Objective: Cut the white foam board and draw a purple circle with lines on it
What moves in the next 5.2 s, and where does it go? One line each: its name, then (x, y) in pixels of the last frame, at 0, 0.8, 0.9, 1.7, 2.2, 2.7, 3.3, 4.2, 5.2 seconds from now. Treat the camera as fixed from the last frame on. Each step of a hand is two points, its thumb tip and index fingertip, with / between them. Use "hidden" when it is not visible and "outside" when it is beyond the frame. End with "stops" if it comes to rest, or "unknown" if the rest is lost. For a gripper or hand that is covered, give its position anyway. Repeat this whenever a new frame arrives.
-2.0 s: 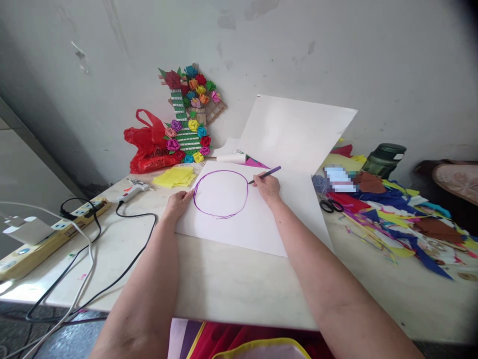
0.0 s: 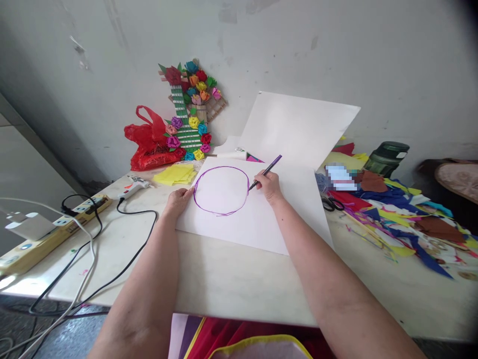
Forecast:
purple marker pen: (265, 172) (260, 175) (259, 175) (253, 180) (252, 181) (253, 180) (256, 177) (263, 173) (264, 172)
right hand: (257, 177)/(255, 182) (250, 181)/(250, 183) (250, 180)/(251, 185) (245, 186)/(247, 190) (244, 187)/(247, 191) (245, 186)/(247, 190) (249, 182)/(249, 184) (254, 177)/(255, 178) (254, 174)/(255, 178)

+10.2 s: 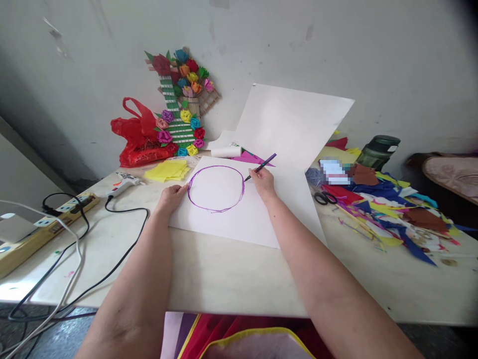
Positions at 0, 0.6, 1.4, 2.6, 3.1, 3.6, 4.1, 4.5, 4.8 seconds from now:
purple marker pen: (260, 168) (260, 168) (259, 169) (254, 171) (251, 174) (253, 172) (258, 169) (257, 171) (253, 172)
right hand: (250, 170)/(251, 174) (250, 170)/(252, 174) (250, 171)/(251, 175) (246, 176)/(247, 177) (242, 179)/(243, 182) (244, 178)/(244, 179) (249, 173)/(249, 175) (248, 174)/(248, 176) (245, 177)/(245, 179)

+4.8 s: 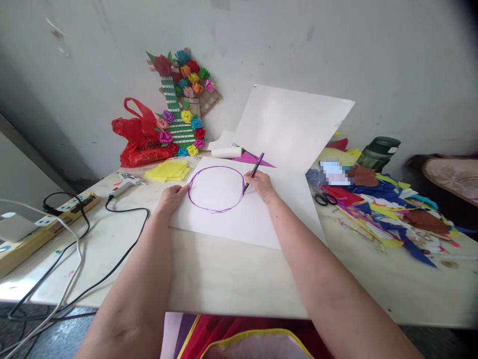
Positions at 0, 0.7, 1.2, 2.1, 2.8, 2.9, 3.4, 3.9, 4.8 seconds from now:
purple marker pen: (254, 173) (251, 175) (248, 177) (250, 174) (253, 185) (252, 185) (246, 188) stops
right hand: (245, 178)/(246, 179) (243, 180)/(243, 182) (241, 182)/(241, 185) (241, 179)/(241, 181) (242, 190)/(244, 192) (240, 190)/(243, 195) (237, 193)/(238, 194) (234, 195)/(237, 197) (233, 196)/(236, 197)

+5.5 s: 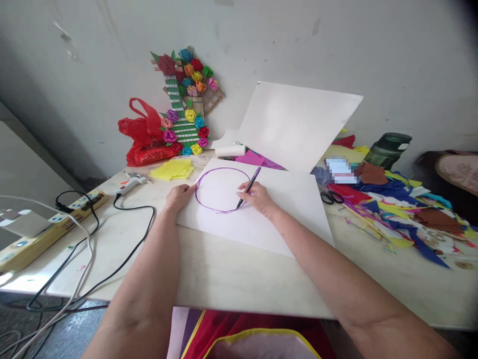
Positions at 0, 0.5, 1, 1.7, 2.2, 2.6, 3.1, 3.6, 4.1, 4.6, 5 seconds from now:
purple marker pen: (249, 186) (252, 186) (254, 184) (261, 181) (264, 179) (267, 177) (270, 176) (268, 176) (256, 181) (234, 191) (222, 192)
right hand: (238, 194)/(240, 193) (241, 193)/(242, 191) (245, 190)/(245, 191) (251, 185)/(251, 185) (254, 183)/(254, 184) (257, 179)/(257, 181) (259, 176)/(259, 181) (257, 179)/(257, 182) (246, 186)/(246, 185) (220, 197)/(222, 197) (209, 198)/(211, 198)

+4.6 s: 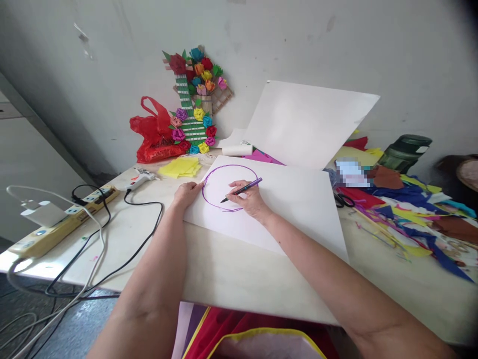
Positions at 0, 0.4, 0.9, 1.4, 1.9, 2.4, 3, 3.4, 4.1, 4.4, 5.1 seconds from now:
purple marker pen: (241, 190) (230, 190) (227, 191) (226, 192) (227, 190) (229, 189) (232, 188) (232, 189) (225, 193) stops
right hand: (227, 196)/(229, 195) (216, 196)/(218, 196) (212, 199)/(216, 198) (212, 199)/(216, 199) (214, 198)/(218, 198) (218, 197)/(221, 199) (226, 195)/(223, 195) (218, 193)/(221, 194) (211, 199)/(214, 196) stops

